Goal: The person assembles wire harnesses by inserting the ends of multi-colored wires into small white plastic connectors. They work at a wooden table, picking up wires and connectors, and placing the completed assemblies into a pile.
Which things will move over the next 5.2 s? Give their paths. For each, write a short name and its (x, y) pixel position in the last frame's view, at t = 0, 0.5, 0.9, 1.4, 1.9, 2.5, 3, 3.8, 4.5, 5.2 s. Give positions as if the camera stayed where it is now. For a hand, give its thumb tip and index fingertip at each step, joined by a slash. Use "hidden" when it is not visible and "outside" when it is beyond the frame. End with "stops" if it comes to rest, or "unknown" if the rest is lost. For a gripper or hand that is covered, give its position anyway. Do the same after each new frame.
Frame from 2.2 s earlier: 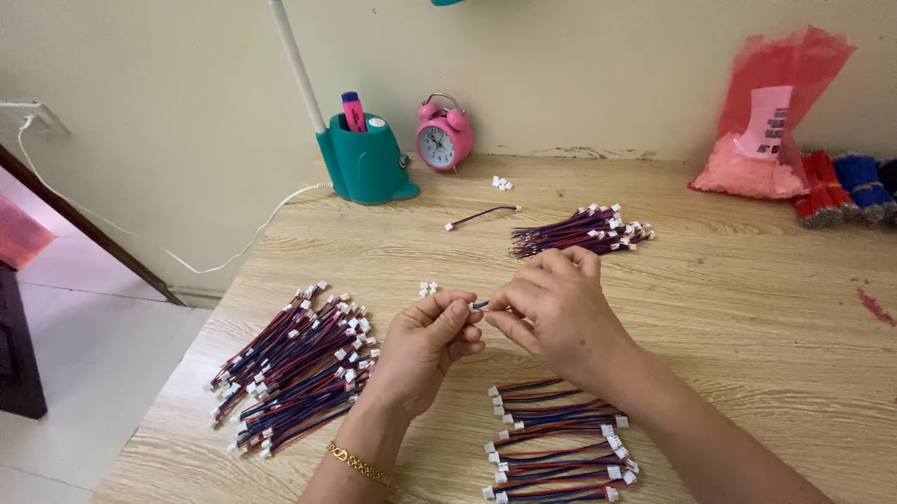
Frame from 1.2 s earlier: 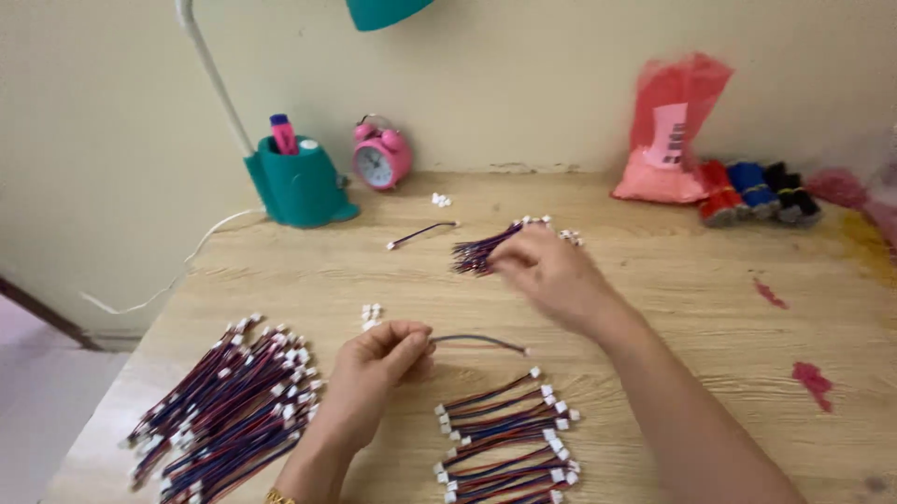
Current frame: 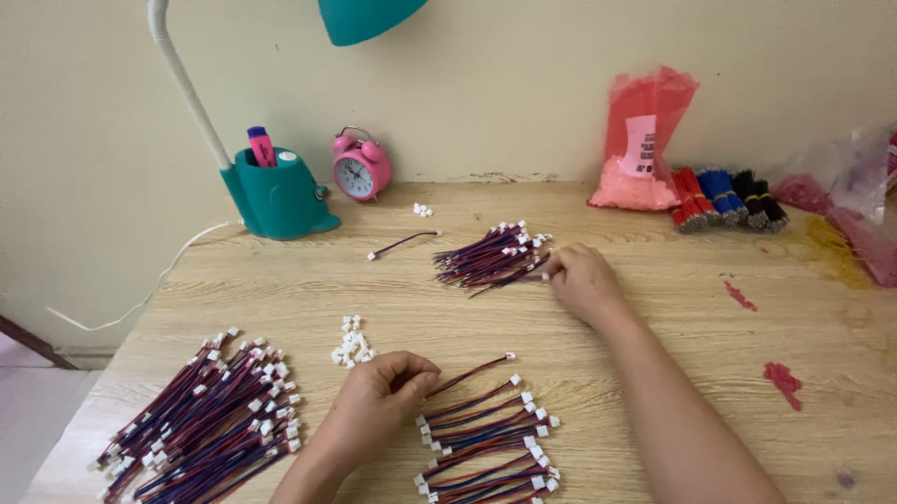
multi-colored wire harness with white connectors: (467, 374) (466, 377) (473, 379) (456, 398) stops
red, blue and black wire set: hidden hidden (514, 251) (473, 324) (452, 319) (408, 339) (410, 339) (403, 343) (416, 336) (414, 339)
left hand: (435, 379)/(438, 384) (440, 386)/(438, 392) (456, 403)/(460, 398) (486, 338)/(473, 306) (398, 344)/(404, 355) (397, 343)/(400, 339) (398, 343)/(399, 343) (387, 343)/(383, 338) (369, 362)/(369, 348) (386, 355)/(374, 350)
right hand: (562, 275)/(548, 277) (537, 291)/(542, 290) (538, 255)/(543, 252) (490, 330)/(489, 316) (494, 310)/(493, 301) (410, 335)/(416, 345) (413, 330)/(416, 341) (402, 339)/(396, 340) (415, 336)/(412, 345) (416, 338)/(417, 350)

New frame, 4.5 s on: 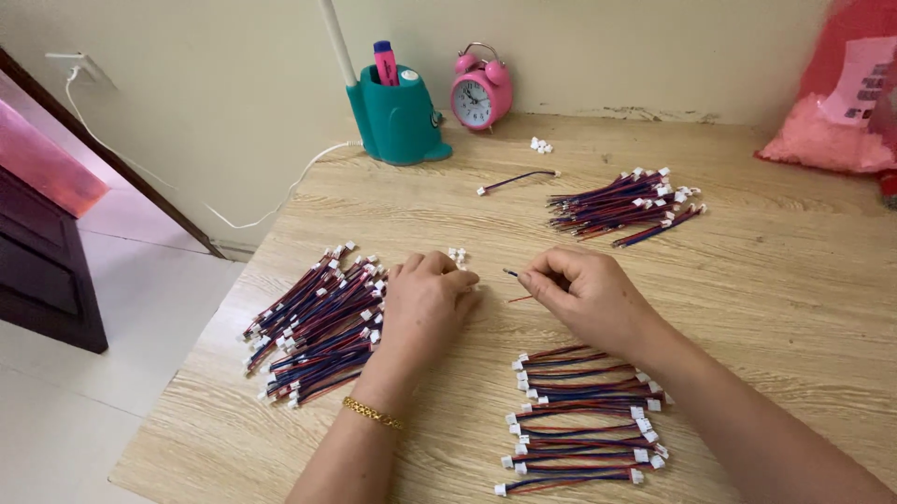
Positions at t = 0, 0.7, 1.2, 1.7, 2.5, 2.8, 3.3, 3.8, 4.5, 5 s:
left hand: (473, 296)/(474, 283) (496, 292)/(485, 286) (500, 285)/(505, 275) (504, 285)/(507, 284) (494, 279)/(499, 276) (496, 279)/(506, 275) (495, 282)/(504, 277) (502, 287)/(509, 281) (506, 288)/(513, 282) (511, 287)/(516, 286)
right hand: (529, 278)/(524, 287) (532, 281)/(530, 294) (530, 283)/(531, 292) (528, 293)/(531, 299) (526, 294)/(527, 305) (530, 289)/(532, 301) (529, 290)/(532, 300) (530, 298)/(537, 300) (528, 294)/(537, 302) (525, 292)/(527, 297)

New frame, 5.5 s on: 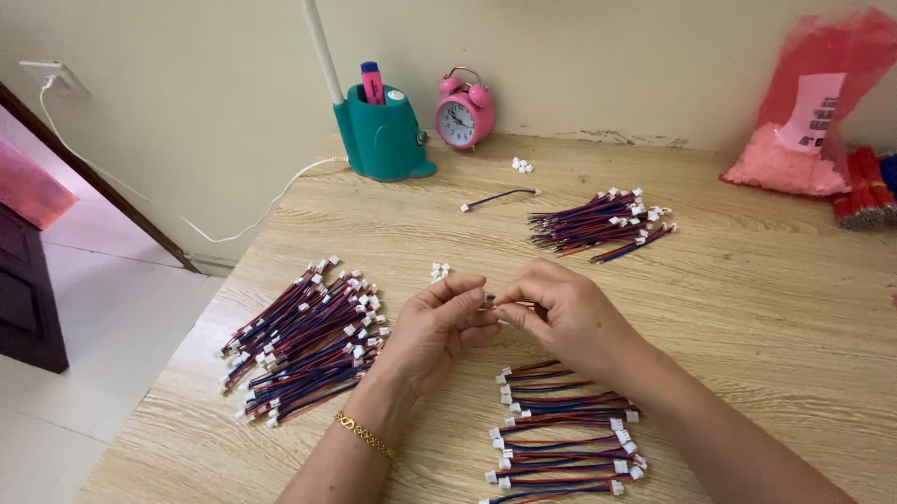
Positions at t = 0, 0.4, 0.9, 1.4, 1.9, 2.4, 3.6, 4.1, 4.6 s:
red, blue and black wire set: (507, 302) (505, 299) (506, 302) (502, 302) (503, 305) (559, 330) (565, 392) stops
red, blue and black wire set: (634, 245) (634, 245) (634, 245) (634, 245) (634, 245) hidden (629, 271) (636, 322) (581, 307)
small white plastic connector: (485, 298) (482, 299) (485, 302) (483, 302) (487, 303) (509, 317) (508, 396) stops
left hand: (480, 294)/(484, 283) (479, 296)/(483, 279) (482, 298)/(486, 282) (478, 299)/(484, 282) (486, 302)/(486, 285) (507, 321)/(520, 305) (542, 354)/(549, 331) (612, 318)/(616, 310) (521, 319)/(526, 319)
right hand: (499, 306)/(499, 309) (503, 309)/(519, 317) (509, 302)/(518, 314) (505, 302)/(519, 314) (503, 304)/(515, 311) (595, 263)/(587, 248) (672, 281)/(667, 281) (622, 308)/(610, 305) (632, 291)/(622, 285)

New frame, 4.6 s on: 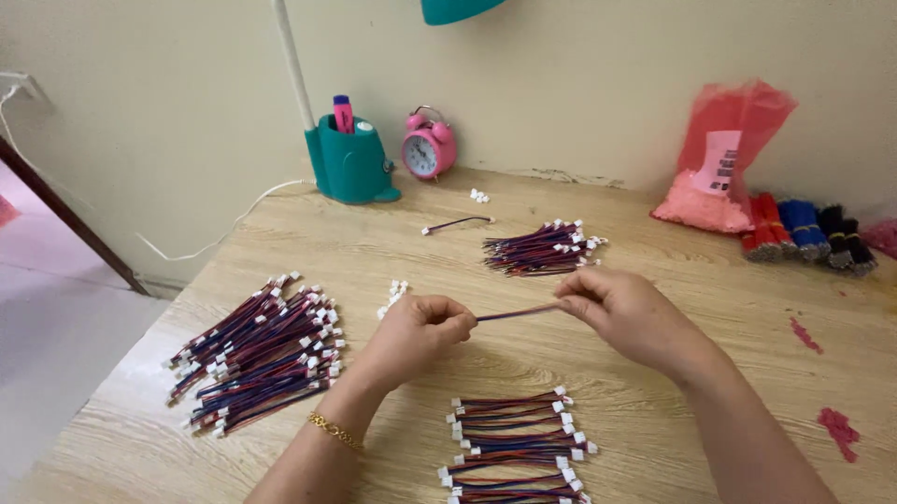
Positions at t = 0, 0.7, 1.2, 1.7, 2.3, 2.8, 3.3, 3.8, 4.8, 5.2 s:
red, blue and black wire set: (519, 312) (468, 305) (474, 301) (463, 318) (471, 317) stops
left hand: (469, 327)/(474, 328) (460, 311)/(461, 305) (457, 303)/(459, 305) (453, 313)/(457, 309) (413, 324)/(412, 314) (424, 331)/(423, 317) (440, 306)/(438, 304) (449, 301)/(459, 298) (457, 305)/(464, 303) (459, 310)/(464, 306)
right hand: (565, 301)/(558, 297) (478, 304)/(477, 313) (481, 297)/(478, 306) (470, 318)/(473, 322) (477, 319)/(473, 322) (474, 325)/(471, 326) (473, 326)/(471, 327) (475, 321)/(474, 322) (476, 325)/(478, 329) (478, 328)/(480, 335)

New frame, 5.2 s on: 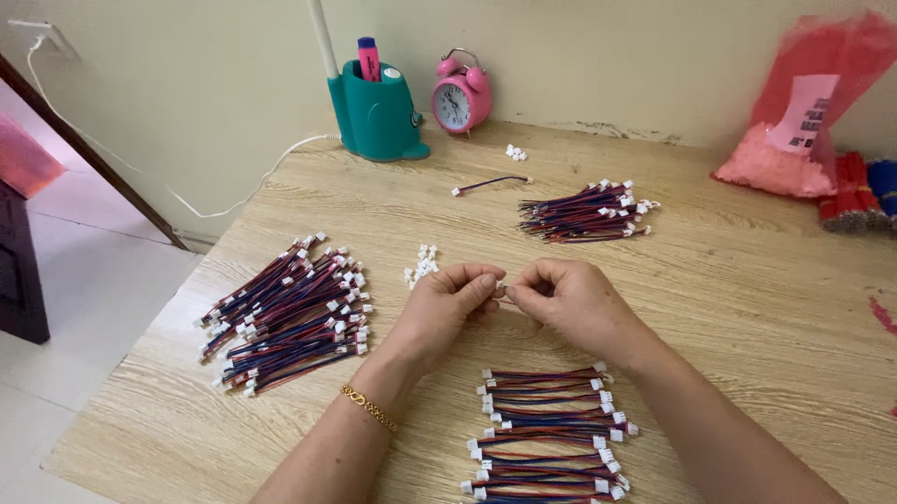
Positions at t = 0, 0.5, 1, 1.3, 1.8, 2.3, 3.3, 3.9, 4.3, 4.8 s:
right hand: (515, 299)/(517, 306) (513, 296)/(513, 298) (516, 292)/(515, 302) (511, 291)/(513, 298) (512, 282)/(506, 283) (501, 294)/(504, 294) (509, 277)/(513, 282) stops

